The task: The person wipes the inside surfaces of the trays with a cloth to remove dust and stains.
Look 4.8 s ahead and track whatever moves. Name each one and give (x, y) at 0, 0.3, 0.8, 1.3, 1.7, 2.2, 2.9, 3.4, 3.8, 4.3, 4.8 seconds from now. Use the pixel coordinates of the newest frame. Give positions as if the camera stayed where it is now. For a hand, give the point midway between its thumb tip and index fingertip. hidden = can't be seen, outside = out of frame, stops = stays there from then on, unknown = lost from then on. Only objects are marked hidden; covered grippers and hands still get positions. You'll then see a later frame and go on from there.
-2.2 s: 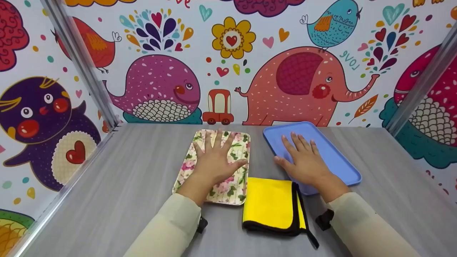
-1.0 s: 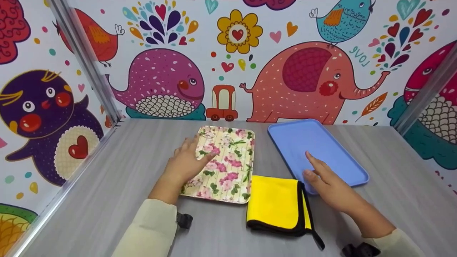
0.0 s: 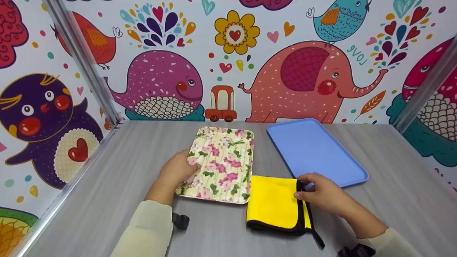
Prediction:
floral tray: (219, 163) (219, 163) (219, 163) (219, 163) (219, 163) (223, 162) (228, 157) (231, 149) (233, 152) stops
yellow cloth with black trim: (278, 204) (278, 205) (278, 205) (279, 205) (284, 202) (285, 200) (292, 192) (302, 169) (294, 138) (277, 139) (254, 158)
left hand: (196, 160) (196, 164) (183, 170) (180, 170) (186, 171) (195, 168) (199, 163) (201, 159) (204, 162) stops
right hand: (294, 190) (294, 196) (295, 199) (296, 195) (294, 182) (291, 189) (298, 181) (310, 158) (301, 131) (279, 140) (257, 162)

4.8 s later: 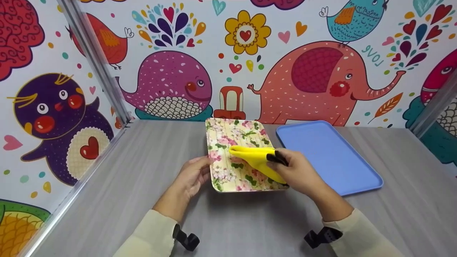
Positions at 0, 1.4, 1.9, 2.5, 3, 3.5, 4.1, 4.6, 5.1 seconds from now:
floral tray: (242, 153) (247, 156) (248, 156) (249, 156) (253, 158) (255, 159) (256, 160) stops
yellow cloth with black trim: (263, 161) (249, 174) (249, 175) (251, 172) (253, 169) (253, 165) (253, 159) (252, 155) (252, 148)
left hand: (215, 163) (219, 163) (221, 164) (223, 165) (226, 166) (227, 167) stops
right hand: (266, 165) (239, 194) (241, 198) (245, 196) (246, 195) (246, 191) (246, 180) (244, 174) (240, 168)

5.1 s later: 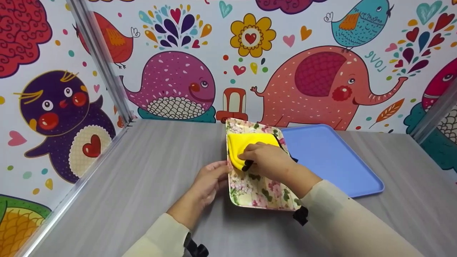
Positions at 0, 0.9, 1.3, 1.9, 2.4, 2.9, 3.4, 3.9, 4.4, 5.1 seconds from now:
yellow cloth with black trim: (255, 150) (257, 140) (257, 138) (258, 137) (261, 137) (263, 137) (263, 142) (261, 149) (261, 157) (260, 168)
right hand: (242, 169) (243, 157) (243, 153) (245, 150) (248, 152) (248, 153) (250, 157) (249, 166) (251, 176) (251, 195)

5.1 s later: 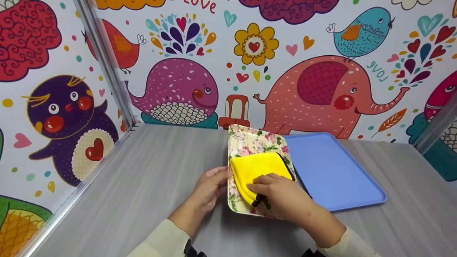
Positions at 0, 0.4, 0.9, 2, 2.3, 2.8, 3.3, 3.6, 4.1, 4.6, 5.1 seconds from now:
yellow cloth with black trim: (261, 175) (262, 180) (264, 184) (271, 182) (272, 177) (270, 172) (267, 164) (265, 159) (265, 154) (267, 150) (268, 147)
right hand: (252, 202) (254, 208) (260, 210) (270, 201) (270, 196) (266, 189) (262, 179) (259, 174) (258, 168) (259, 163) (259, 160)

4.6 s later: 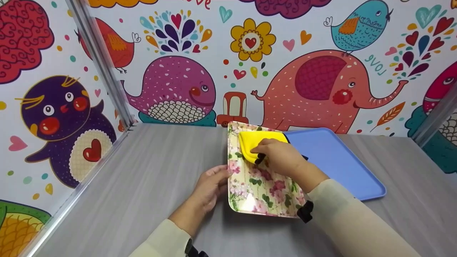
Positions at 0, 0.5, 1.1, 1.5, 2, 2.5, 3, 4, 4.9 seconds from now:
yellow cloth with black trim: (266, 146) (267, 144) (270, 142) (270, 143) (270, 148) (271, 155) (273, 164) (273, 176) (271, 183)
right hand: (258, 160) (258, 157) (262, 155) (262, 158) (263, 164) (264, 172) (268, 181) (268, 196) (266, 207)

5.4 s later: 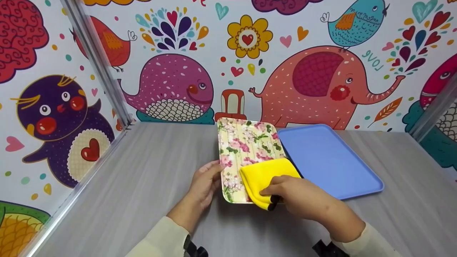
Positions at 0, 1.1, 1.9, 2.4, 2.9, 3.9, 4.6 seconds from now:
yellow cloth with black trim: (271, 181) (279, 176) (279, 170) (278, 166) (277, 160) (274, 151) (274, 146)
right hand: (268, 203) (275, 198) (276, 187) (274, 183) (275, 178) (272, 165) (271, 160)

